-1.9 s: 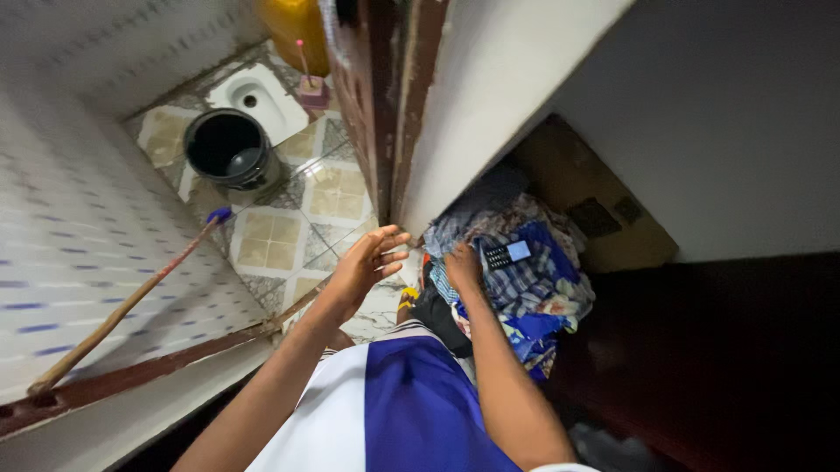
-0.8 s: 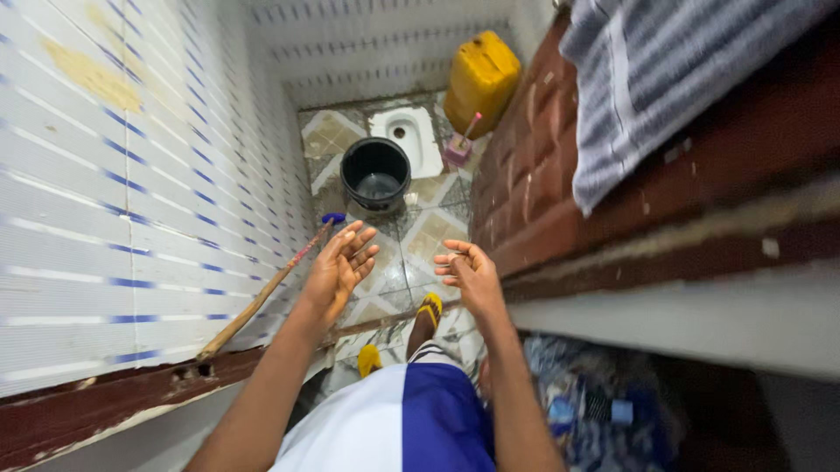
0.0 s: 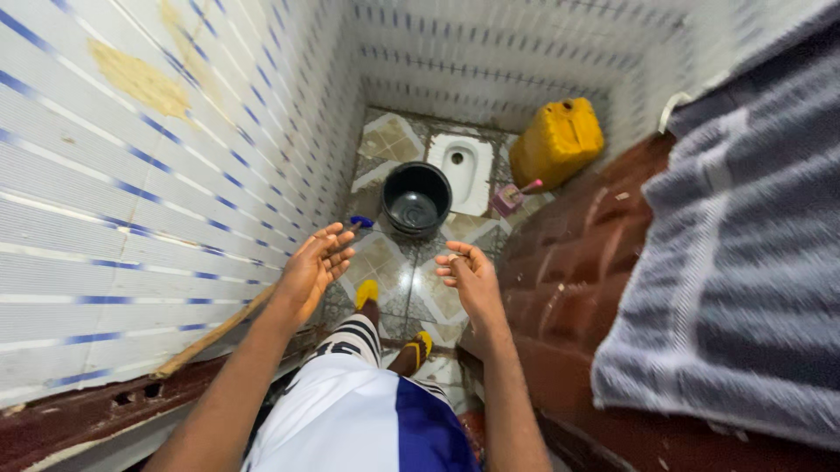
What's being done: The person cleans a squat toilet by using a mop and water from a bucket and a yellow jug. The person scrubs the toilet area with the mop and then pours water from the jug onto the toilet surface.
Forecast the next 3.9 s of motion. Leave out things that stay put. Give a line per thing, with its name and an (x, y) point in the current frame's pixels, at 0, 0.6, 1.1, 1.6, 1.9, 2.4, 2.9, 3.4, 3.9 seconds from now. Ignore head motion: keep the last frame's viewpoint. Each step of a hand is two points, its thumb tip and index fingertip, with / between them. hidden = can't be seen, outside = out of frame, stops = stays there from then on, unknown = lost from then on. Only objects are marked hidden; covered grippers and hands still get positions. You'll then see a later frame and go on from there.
mop with wooden and pink handle and blue head: (260, 300) (260, 300) (273, 287) (308, 237) (320, 180) (357, 151) (434, 54) (435, 61) (432, 114)
left hand: (328, 239)/(340, 227) (254, 274)/(267, 267) (225, 314)/(234, 320) (267, 236)/(278, 236) (297, 128)/(293, 173) outside/(322, 25) (341, 64)/(360, 55) (353, 50)/(368, 41) (394, 101)/(398, 97)
right hand: (453, 257)/(449, 245) (303, 248)/(301, 237) (256, 297)/(251, 282) (331, 264)/(332, 247) (332, 229)/(344, 192) (342, 179)/(336, 171) outside (397, 4)/(411, 33) (412, 96)/(419, 105)

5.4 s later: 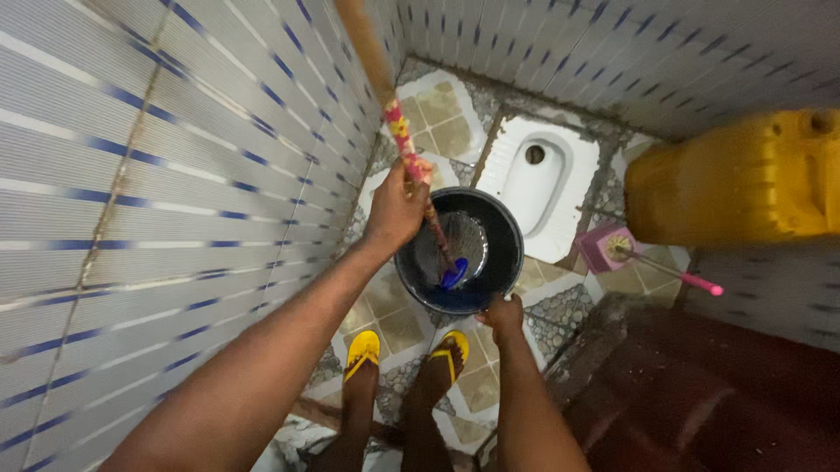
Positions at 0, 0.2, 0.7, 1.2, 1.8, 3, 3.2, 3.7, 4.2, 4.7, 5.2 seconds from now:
mop with wooden and pink handle and blue head: (408, 151) (421, 134) (443, 17) outside (414, 7) outside stops
black plastic bucket: (458, 250) (457, 246) (458, 144) (461, 88) (458, 94) stops
yellow plastic jug: (735, 180) (735, 180) (735, 180) (735, 180) (735, 180) (748, 188) (740, 190) (732, 192) (702, 170) (661, 137) (639, 194)
left hand: (425, 182)/(424, 168) (440, 167)/(438, 156) (456, 17)/outside outside (426, 45)/(411, 23) (658, 149)/(644, 131) (655, 159)/(640, 143) (635, 155)/(624, 144) (545, 191)/(540, 183) (519, 216)/(517, 209) (477, 136)/(491, 141)
right hand: (488, 291)/(491, 293) (479, 290)/(482, 293) (497, 192)/(492, 199) (486, 141)/(482, 151) (484, 145)/(480, 153) (805, 178)/outside (807, 171)/outside (783, 145)/(783, 167) (740, 110)/(748, 120) (720, 55)/(724, 71) (716, 55)/(725, 36)

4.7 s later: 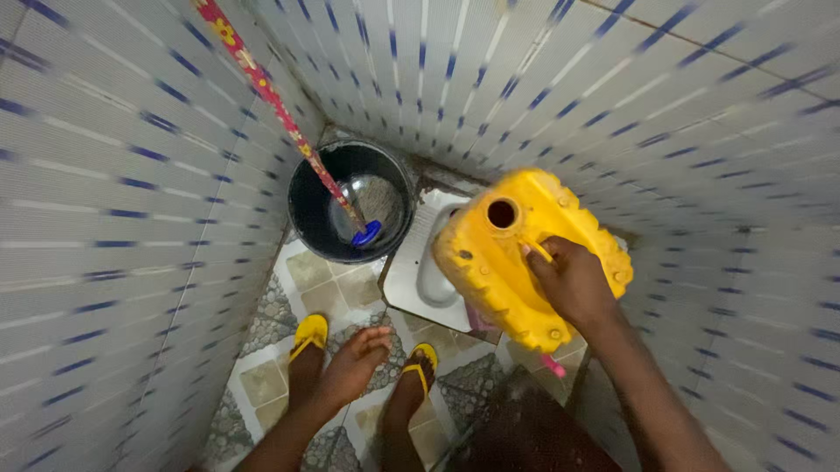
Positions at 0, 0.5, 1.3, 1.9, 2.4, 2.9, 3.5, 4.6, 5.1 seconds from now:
yellow plastic jug: (532, 260) (485, 337) (500, 354) (473, 336) (478, 330) (504, 343) (508, 347) (496, 345) (573, 297)
left hand: (381, 353)/(387, 338) (324, 296)/(350, 286) (335, 315)/(356, 311) (349, 328)/(362, 328) (360, 332)/(366, 335) (375, 395)/(361, 387) (389, 392)/(380, 389) (372, 322)/(391, 311) (423, 286)/(441, 282)
right hand: (525, 257)/(536, 262) (419, 382)/(449, 337) (310, 279)/(328, 268) (333, 218)/(344, 214) (349, 209)/(360, 206) (372, 194)/(383, 190) (372, 199)/(381, 195) (358, 345)/(366, 313) (621, 320)/(634, 320)

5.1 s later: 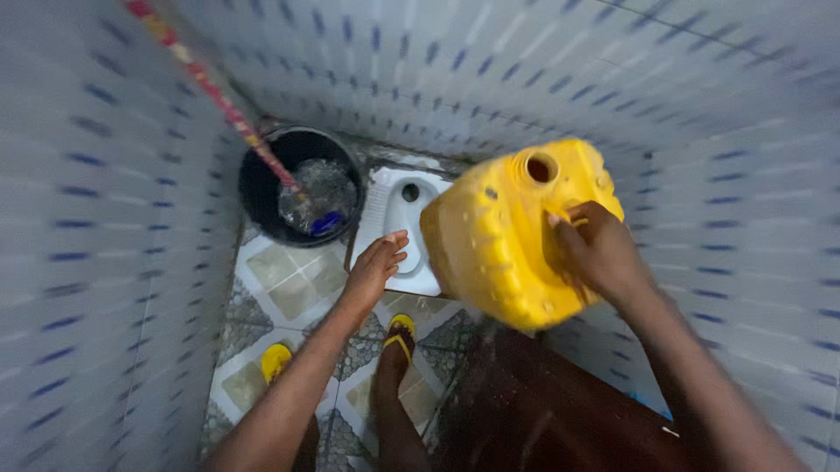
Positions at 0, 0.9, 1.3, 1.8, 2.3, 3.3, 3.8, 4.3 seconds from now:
yellow plastic jug: (521, 233) (570, 231) (576, 224) (566, 221) stops
pink toilet brush with holder: hidden (473, 261) (473, 261) (473, 261) (458, 268) (395, 218) (396, 215) (459, 196)
left hand: (388, 238)/(404, 235) (453, 263)/(460, 261) (483, 269)/(481, 240) (450, 267)/(447, 254) (345, 286)/(347, 276) (286, 235)/(283, 236) stops
right hand: (554, 225)/(565, 225) (598, 232)/(606, 240) (612, 215)/(624, 204) (510, 266)/(526, 263) (498, 290)/(503, 288) (434, 250)/(426, 247) (436, 241)/(428, 245) (489, 205)/(483, 213)

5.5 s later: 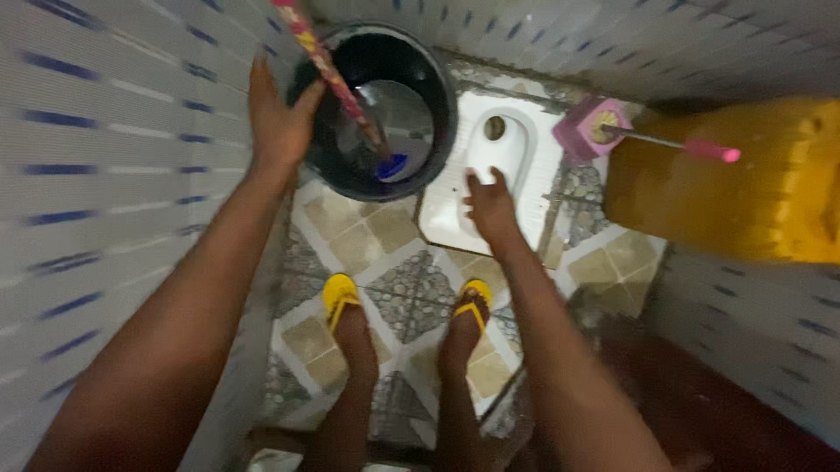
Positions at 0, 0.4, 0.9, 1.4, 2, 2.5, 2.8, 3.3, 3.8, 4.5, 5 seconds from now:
mop with wooden and pink handle and blue head: (329, 73) (312, 44) (379, 7) (753, 147) hidden hidden hidden hidden hidden outside outside
black plastic bucket: (375, 113) (374, 111) (411, 152) (566, 303) (771, 458) outside outside outside outside outside outside
left hand: (323, 90)/(263, 55) (311, 20)/(303, 7) (406, 55)/(403, 62) (732, 272)/(711, 246) unknown
right hand: (472, 179)/(489, 172) (402, 173)/(431, 157) (443, 205)/(453, 205) (548, 357)/(562, 349) outside outside outside outside outside outside outside

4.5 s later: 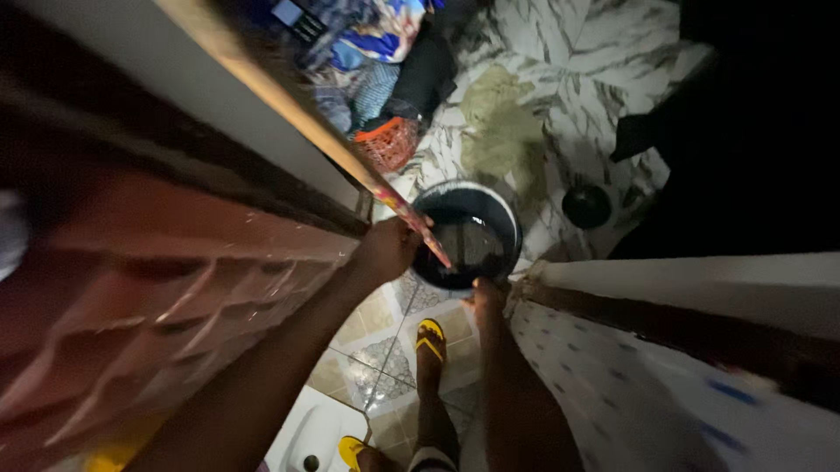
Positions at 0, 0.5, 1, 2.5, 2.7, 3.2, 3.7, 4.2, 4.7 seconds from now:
mop with wooden and pink handle and blue head: (383, 194) (383, 158) (388, 162) (355, 152) (355, 152) (355, 152) hidden hidden hidden
black plastic bucket: (463, 236) (455, 194) (453, 195) (453, 206) (453, 206) (453, 206) hidden hidden hidden
left hand: (420, 234)/(425, 227) (425, 179)/(425, 174) (427, 179)/(427, 175) (224, 364)/(229, 332) outside/(119, 471) outside outside outside outside
right hand: (474, 281)/(492, 277) (462, 236)/(477, 236) (465, 229)/(473, 229) (300, 315)/(291, 291) (186, 445)/(172, 419) outside outside outside outside

